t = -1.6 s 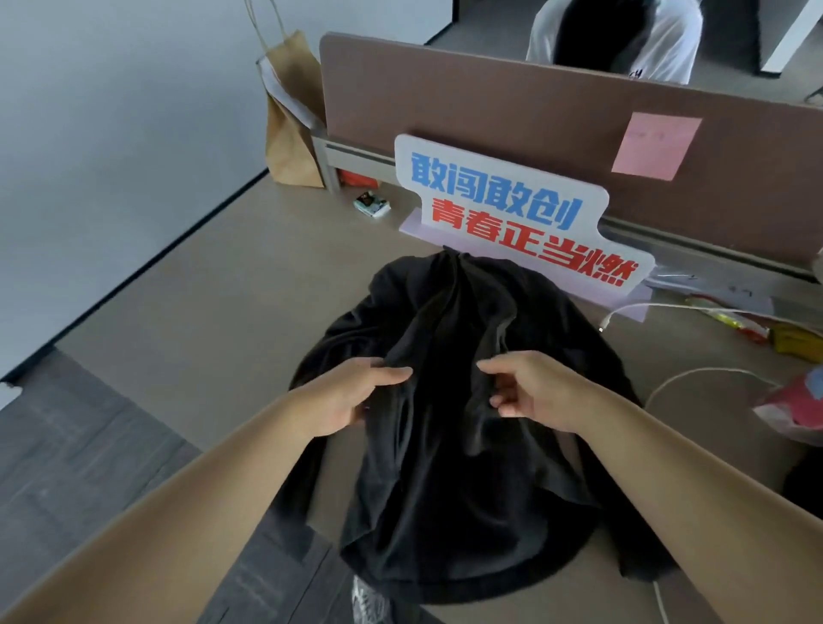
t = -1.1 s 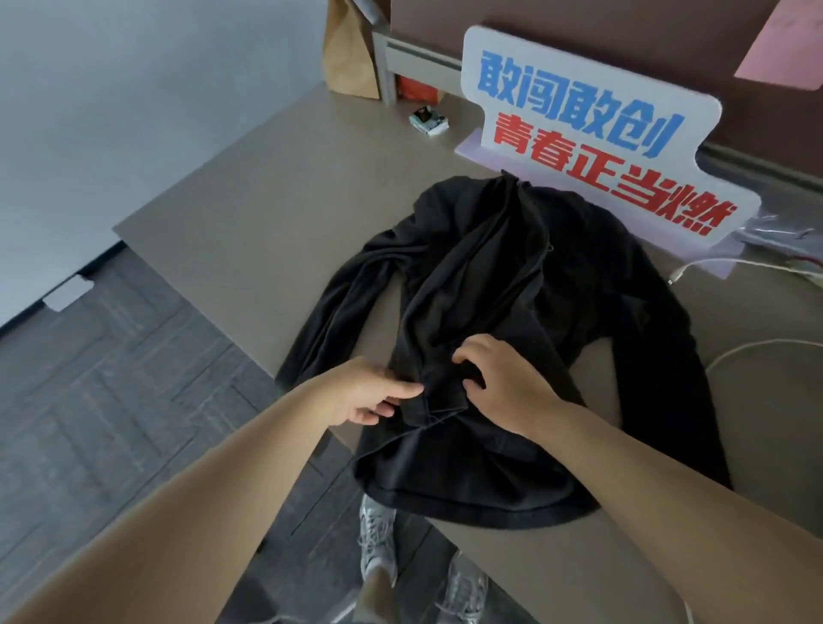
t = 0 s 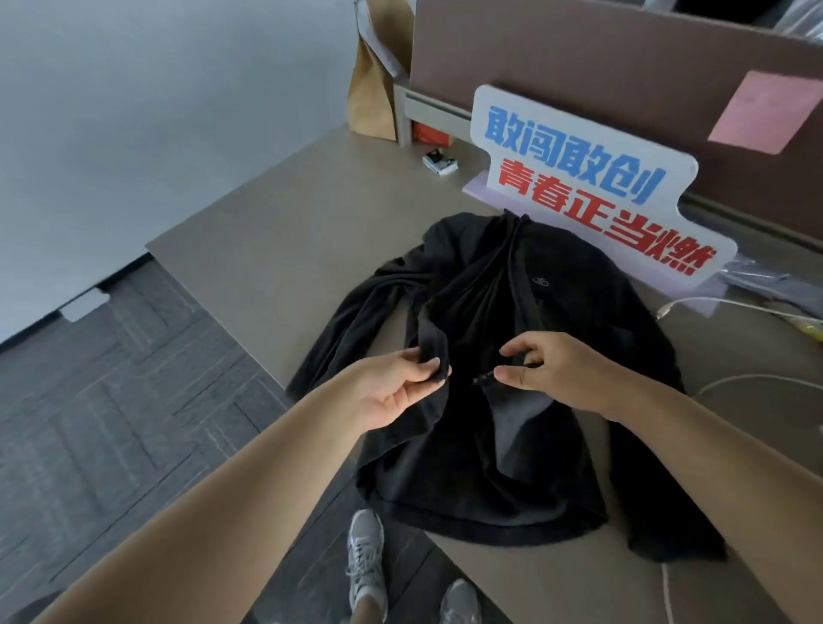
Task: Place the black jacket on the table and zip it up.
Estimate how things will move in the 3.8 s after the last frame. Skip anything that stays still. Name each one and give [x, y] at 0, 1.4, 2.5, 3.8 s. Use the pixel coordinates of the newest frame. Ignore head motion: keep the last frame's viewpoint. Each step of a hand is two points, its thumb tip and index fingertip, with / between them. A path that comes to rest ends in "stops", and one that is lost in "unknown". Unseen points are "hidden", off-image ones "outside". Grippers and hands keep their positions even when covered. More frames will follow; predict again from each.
left hand: [438, 369]/[449, 359] [501, 371]/[505, 389] [481, 363]/[484, 353] [493, 390]/[486, 378]
right hand: [491, 372]/[498, 369] [507, 353]/[503, 357] [534, 364]/[528, 361] [497, 396]/[496, 394]

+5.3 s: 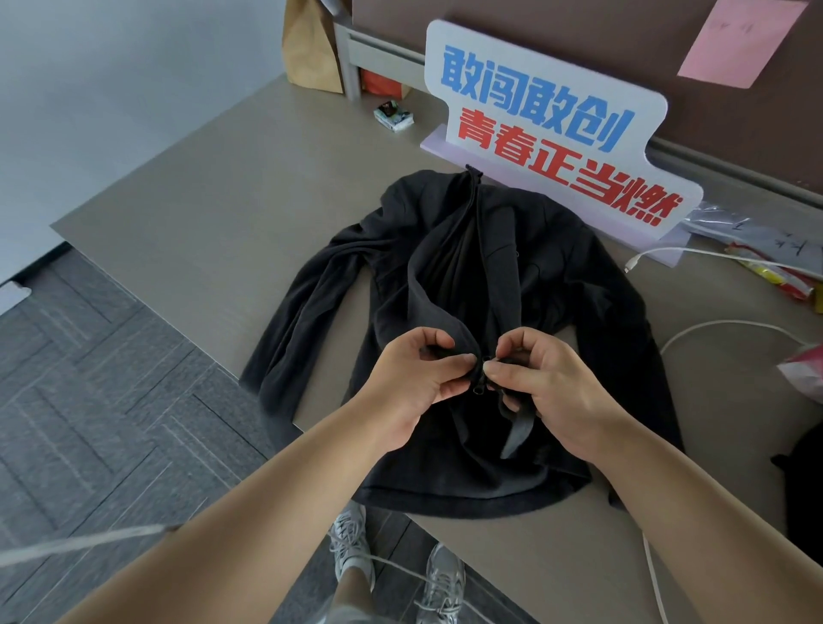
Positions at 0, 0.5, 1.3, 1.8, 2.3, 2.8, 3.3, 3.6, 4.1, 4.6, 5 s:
black zip-up jacket: [473, 337] [473, 338] [476, 338] [471, 339] [472, 339] [477, 343] [487, 338] [490, 342] [479, 340] [483, 339] [486, 346]
left hand: [474, 359]/[456, 346] [477, 359]/[457, 345] [478, 340]/[477, 327] [491, 384]/[477, 365] [489, 383]/[472, 363] [496, 360]/[480, 347] [503, 366]/[489, 342] [517, 370]/[504, 343] [512, 376]/[501, 353] [502, 388]/[505, 370] [505, 307]/[501, 307]
right hand: [481, 365]/[492, 359] [480, 370]/[491, 361] [514, 345]/[499, 346] [496, 392]/[495, 388] [494, 383]/[505, 375] [497, 379]/[511, 368] [513, 375]/[527, 365] [521, 372]/[536, 361] [513, 371]/[526, 357] [501, 376]/[521, 358] [515, 312]/[510, 309]

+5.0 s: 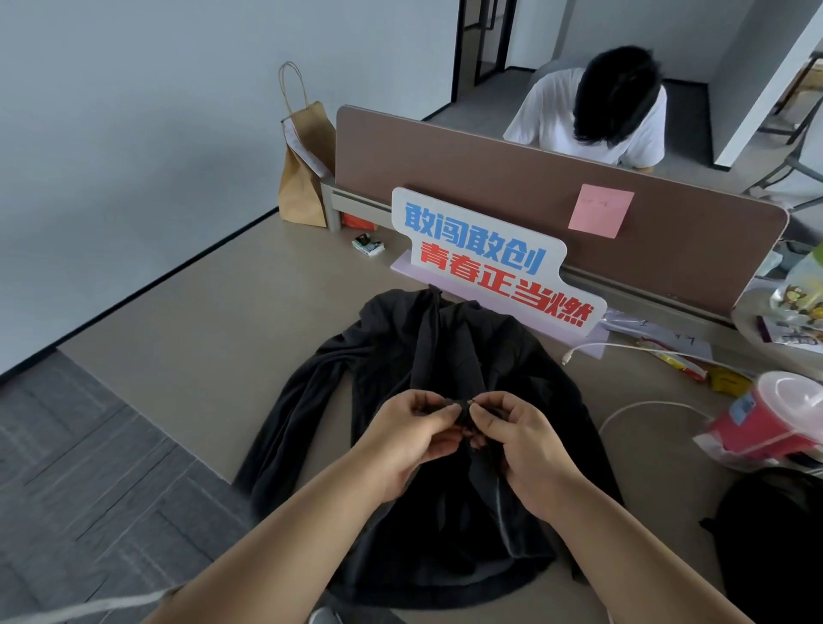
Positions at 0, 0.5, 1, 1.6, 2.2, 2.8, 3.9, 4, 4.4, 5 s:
left hand: [459, 406]/[456, 405] [446, 409]/[448, 407] [457, 410]/[470, 430] [438, 428]/[448, 434] [446, 433]/[456, 432] [457, 432]/[465, 435] [468, 446]/[469, 432] [471, 439]/[473, 430] [458, 430]/[466, 424] [433, 432]/[440, 435]
right hand: [467, 409]/[463, 407] [466, 409]/[460, 397] [459, 420]/[453, 423] [444, 416]/[440, 423] [453, 412]/[444, 422] [448, 431]/[447, 438] [468, 439]/[468, 451] [473, 432]/[470, 441] [457, 420]/[449, 445] [454, 427]/[451, 442]

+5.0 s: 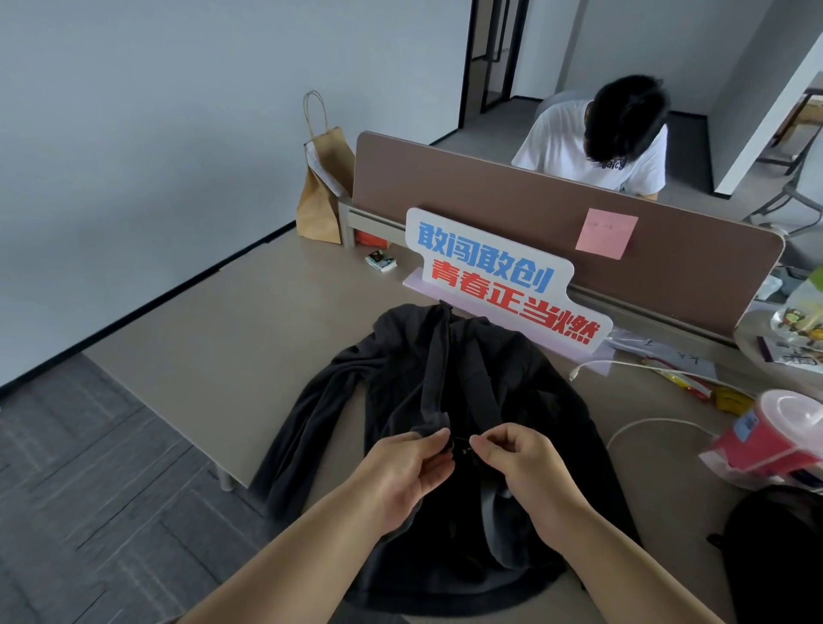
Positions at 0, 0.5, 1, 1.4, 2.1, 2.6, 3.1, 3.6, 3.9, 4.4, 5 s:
black zip-up jacket: [453, 450] [454, 447] [450, 448] [450, 443] [452, 440] [453, 439] [455, 441] [465, 440] stops
left hand: [450, 437]/[456, 440] [463, 452]/[460, 444] [435, 506]/[442, 546] [452, 491]/[455, 503] [407, 435]/[415, 441] [435, 473]/[448, 483] [458, 491]/[458, 495] [489, 422]/[495, 424] [499, 419]/[507, 421] [503, 422]/[507, 422] [505, 466]/[510, 460]
right hand: [470, 432]/[468, 446] [480, 425]/[480, 432] [493, 463]/[489, 459] [516, 496]/[513, 494] [468, 466]/[463, 465] [486, 457]/[480, 459] [504, 460]/[497, 459] [511, 437]/[500, 432] [508, 429]/[504, 423] [506, 426]/[510, 419] [497, 455]/[499, 446]

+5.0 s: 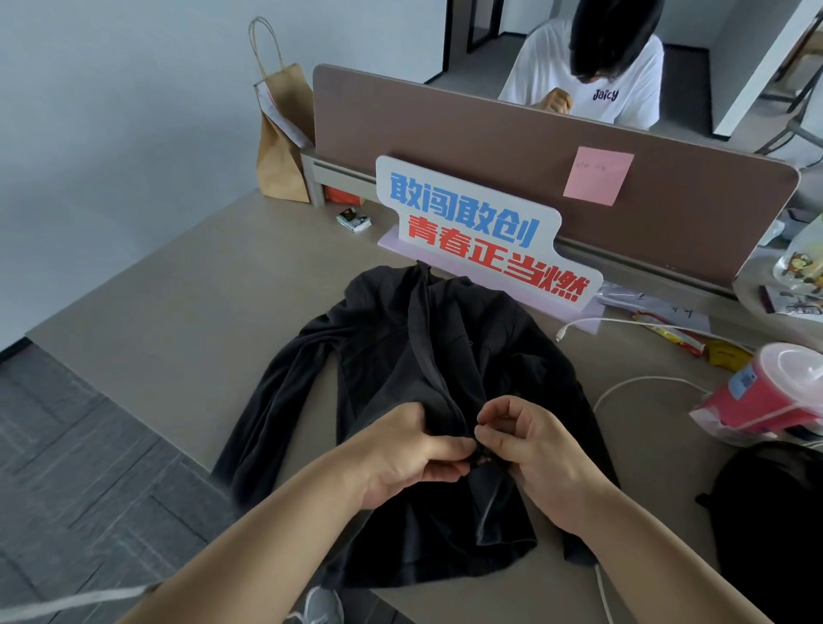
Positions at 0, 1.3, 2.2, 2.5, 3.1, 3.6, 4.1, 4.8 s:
black zip-up jacket: [431, 418] [432, 418] [433, 415] [433, 414] [429, 412] [423, 398] stops
left hand: [478, 446]/[484, 439] [463, 407]/[464, 438] [476, 417]/[478, 460] [469, 462]/[463, 477] [462, 396]/[449, 419] [456, 321]/[443, 337] [450, 302]/[430, 322] [345, 327]/[335, 314]
right hand: [469, 433]/[472, 424] [460, 408]/[454, 424] [476, 426]/[465, 433] [479, 402]/[474, 411] [457, 371]/[457, 382] [448, 300]/[446, 309] [443, 269]/[444, 275] [507, 327]/[538, 317]

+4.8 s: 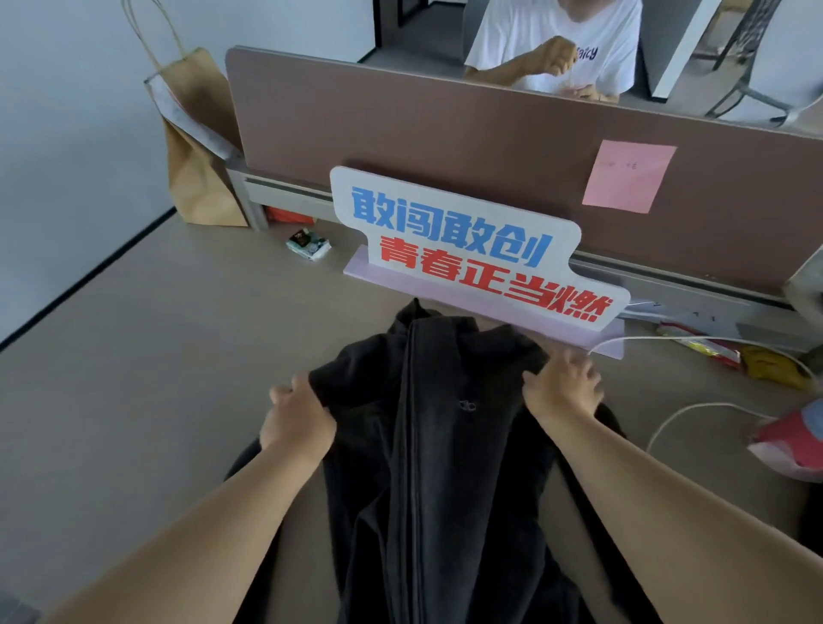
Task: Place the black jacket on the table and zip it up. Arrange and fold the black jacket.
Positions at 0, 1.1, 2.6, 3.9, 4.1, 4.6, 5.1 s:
black zip-up jacket: [431, 489] [393, 424] [374, 475] [369, 542] [367, 528] [364, 468] [344, 437]
left hand: [322, 407]/[305, 387] [301, 401]/[272, 380] [144, 552]/[152, 543] outside/[113, 580] [82, 561]/[69, 517] [31, 350]/[54, 347] [12, 332]/[28, 336]
right hand: [527, 372]/[560, 353] [512, 505]/[548, 504] [534, 594]/[523, 595] outside [413, 573]/[403, 562] [272, 383]/[284, 342] [253, 361]/[279, 325]

